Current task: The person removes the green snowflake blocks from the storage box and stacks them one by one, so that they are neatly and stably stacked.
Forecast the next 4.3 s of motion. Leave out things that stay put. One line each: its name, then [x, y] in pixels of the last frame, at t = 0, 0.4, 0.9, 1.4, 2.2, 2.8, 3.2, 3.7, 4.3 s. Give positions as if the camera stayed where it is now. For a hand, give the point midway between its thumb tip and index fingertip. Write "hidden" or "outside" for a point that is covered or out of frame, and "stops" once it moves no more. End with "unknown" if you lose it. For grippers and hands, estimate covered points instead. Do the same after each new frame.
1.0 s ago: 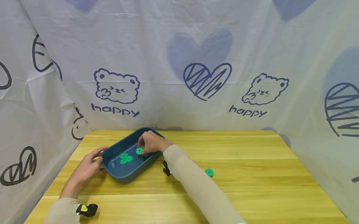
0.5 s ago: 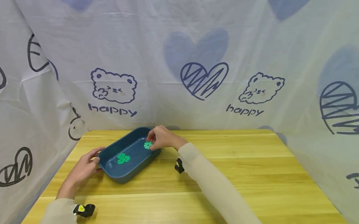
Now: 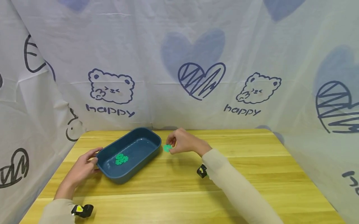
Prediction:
green snowflake block: [168, 148] [183, 153] [199, 160] [206, 166] [205, 170] stops
right hand: [168, 146] [183, 151] [198, 158] [205, 163] [203, 168] [203, 169] [200, 164] [179, 154] [146, 150]

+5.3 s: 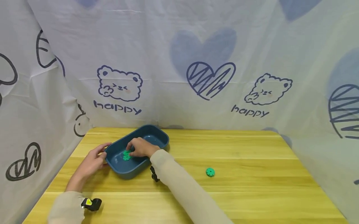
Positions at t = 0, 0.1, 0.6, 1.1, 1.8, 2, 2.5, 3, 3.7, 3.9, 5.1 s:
green snowflake block: [127, 153] [126, 154] [127, 154] [128, 157] [137, 152] [143, 151] [168, 154] [193, 160] [210, 169] stops
right hand: [129, 151] [129, 151] [129, 152] [129, 154] [139, 149] [146, 148] [169, 152] [191, 158] [207, 166] [208, 167] [209, 169]

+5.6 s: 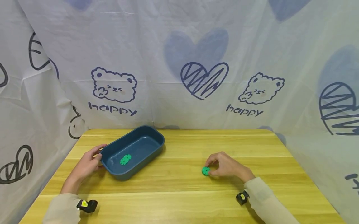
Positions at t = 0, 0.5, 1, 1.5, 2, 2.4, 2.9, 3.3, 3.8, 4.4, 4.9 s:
green snowflake block: [127, 157] [127, 157] [127, 157] [127, 157] [127, 159] [126, 159] [125, 159] [126, 160] [133, 154] [177, 156] [198, 164]
right hand: [203, 168] [192, 157] [158, 149] [135, 152] [128, 157] [126, 159] [125, 159] [125, 159] [134, 151] [175, 154] [196, 162]

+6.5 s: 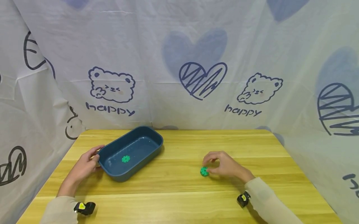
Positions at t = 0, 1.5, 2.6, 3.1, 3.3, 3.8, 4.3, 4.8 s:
green snowflake block: [126, 159] [126, 159] [125, 162] [141, 153] [155, 152] [188, 159] [205, 167] [206, 170]
right hand: [201, 165] [130, 156] [127, 158] [144, 149] [156, 149] [187, 155] [203, 163] [204, 166]

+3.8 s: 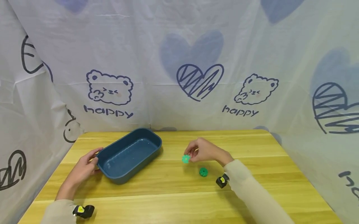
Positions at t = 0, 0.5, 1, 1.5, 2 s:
green snowflake block: [186, 159] [203, 167] [203, 169] stops
right hand: [186, 156] [202, 164] [203, 166] stops

